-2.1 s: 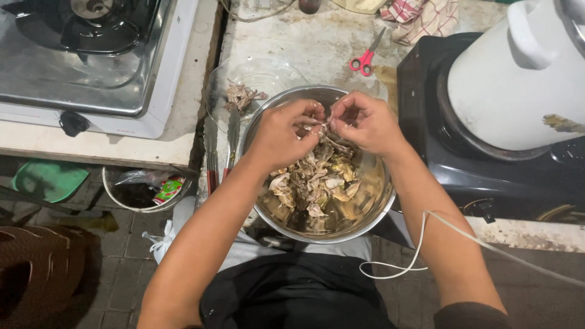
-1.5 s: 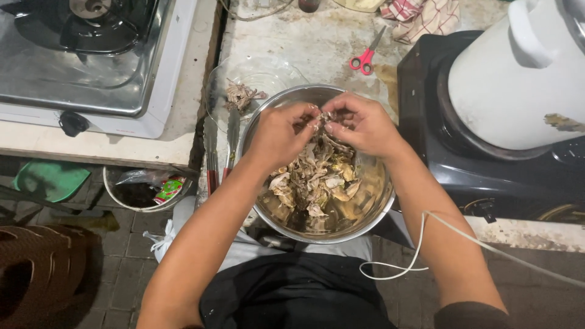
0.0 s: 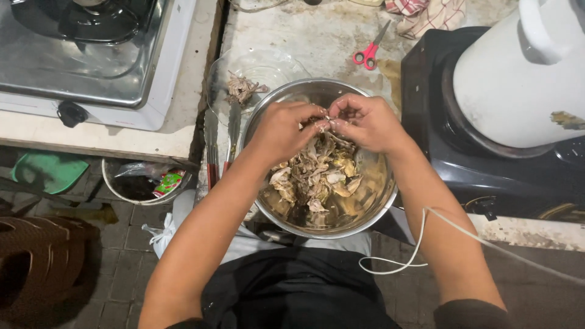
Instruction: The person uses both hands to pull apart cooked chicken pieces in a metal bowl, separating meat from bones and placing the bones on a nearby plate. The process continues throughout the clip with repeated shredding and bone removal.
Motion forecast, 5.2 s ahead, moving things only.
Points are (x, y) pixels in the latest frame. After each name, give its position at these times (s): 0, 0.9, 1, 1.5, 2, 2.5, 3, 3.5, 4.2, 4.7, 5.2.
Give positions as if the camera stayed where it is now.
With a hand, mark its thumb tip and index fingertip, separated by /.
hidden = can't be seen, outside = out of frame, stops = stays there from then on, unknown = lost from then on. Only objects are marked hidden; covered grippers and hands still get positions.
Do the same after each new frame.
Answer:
small chicken piece with bone: (326, 122) (324, 116) (324, 117) (329, 117) (218, 157) (105, 269) (134, 225) (307, 123) (218, 91) hidden hidden
left hand: (325, 121)/(328, 114) (319, 116)/(325, 108) (320, 118)/(324, 109) (317, 124)/(319, 122) (215, 170)/(217, 150) (99, 272)/(105, 269) (122, 232)/(125, 217) (297, 125)/(297, 121) (211, 95)/(216, 87) (309, 143)/(307, 140) (301, 125)/(305, 124)
right hand: (331, 124)/(331, 113) (329, 125)/(331, 105) (327, 130)/(331, 107) (337, 118)/(340, 109) (234, 157)/(230, 147) (118, 261)/(112, 260) (138, 227)/(148, 222) (313, 121)/(319, 119) (335, 148)/(335, 149) (331, 150)/(339, 145) (314, 124)/(319, 120)

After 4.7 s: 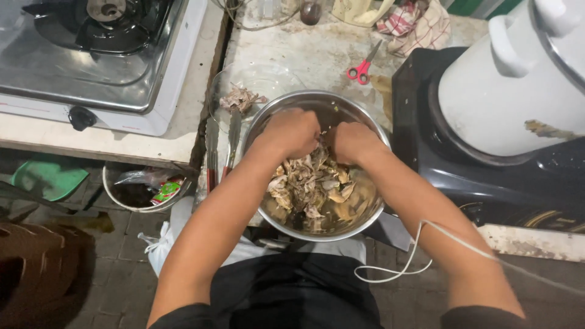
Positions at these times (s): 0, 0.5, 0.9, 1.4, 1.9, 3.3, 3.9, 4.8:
thin chicken bone with meat: hidden (315, 124) (317, 115) (308, 99) (315, 109) (324, 116) (322, 121) (326, 110)
left hand: (313, 144)/(311, 142) (306, 127)/(309, 126) (305, 127)/(313, 121) (290, 107)/(298, 104) (301, 112)/(311, 111) (316, 121)/(309, 125) (308, 126)/(301, 129) (311, 122)/(313, 120)
right hand: (333, 153)/(340, 149) (317, 127)/(322, 123) (318, 117)/(318, 115) (331, 145)/(321, 140) (320, 115)/(318, 106) (326, 122)/(325, 111) (331, 118)/(332, 113) (340, 104)/(343, 96)

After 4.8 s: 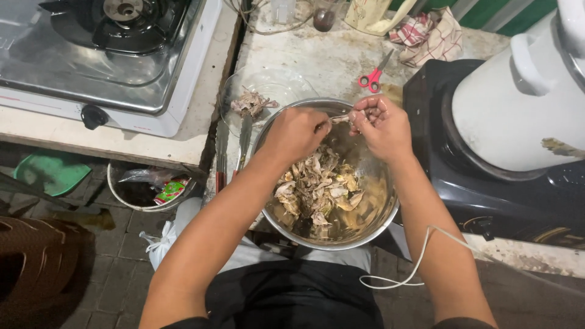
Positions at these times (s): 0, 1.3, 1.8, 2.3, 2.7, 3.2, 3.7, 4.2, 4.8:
thin chicken bone with meat: (341, 119) (340, 117) (338, 121) (332, 119) (234, 106) hidden hidden hidden hidden
left hand: (325, 130)/(327, 128) (316, 119)/(328, 109) (325, 160)/(330, 162) (311, 126)/(310, 127) (234, 116)/(227, 116) (328, 180)/(323, 170) (324, 164)/(318, 164) (327, 165)/(328, 139) (336, 136)/(335, 122)
right hand: (356, 114)/(359, 105) (350, 122)/(339, 125) (356, 130)/(334, 117) (345, 122)/(343, 109) (339, 171)/(328, 156) (353, 199)/(349, 163) (342, 173)/(347, 167) (337, 148)/(337, 129) (344, 132)/(337, 120)

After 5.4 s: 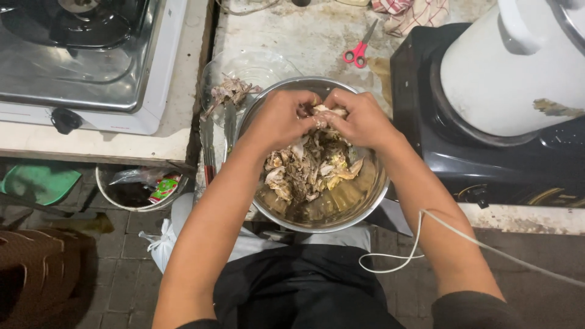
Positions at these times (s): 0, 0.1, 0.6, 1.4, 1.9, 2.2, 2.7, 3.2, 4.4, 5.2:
left hand: (321, 123)/(321, 107) (316, 119)/(318, 109) (312, 105)/(312, 99) (315, 117)/(314, 111) (320, 117)/(317, 113) (312, 118)/(308, 111) (316, 121)/(324, 107) (315, 111)/(315, 108) (305, 126)/(305, 126) (303, 129)/(304, 127)
right hand: (323, 115)/(323, 110) (322, 111)/(322, 105) (328, 110)/(332, 99) (326, 114)/(323, 97) (330, 121)/(323, 108) (323, 118)/(319, 98) (333, 120)/(320, 92) (325, 114)/(322, 104) (328, 119)/(324, 114) (328, 128)/(335, 123)

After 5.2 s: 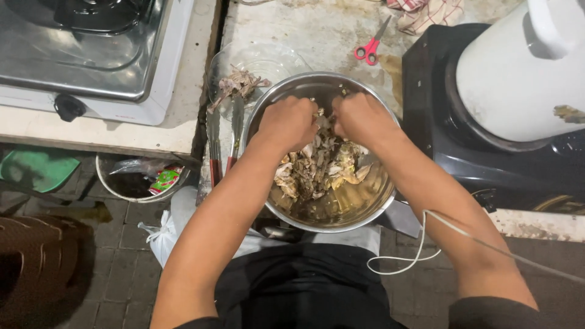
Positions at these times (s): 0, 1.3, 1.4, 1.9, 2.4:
browned cooked chicken chunk: hidden (327, 125) (333, 118) (342, 105) (335, 105)
left hand: (314, 126)/(315, 124) (315, 123)/(318, 113) (320, 135)/(327, 108) (338, 116)/(337, 99) (332, 103)/(324, 100)
right hand: (338, 126)/(346, 121) (334, 145)/(337, 125) (335, 130)/(335, 110) (339, 115)/(335, 110) (337, 117)/(337, 110)

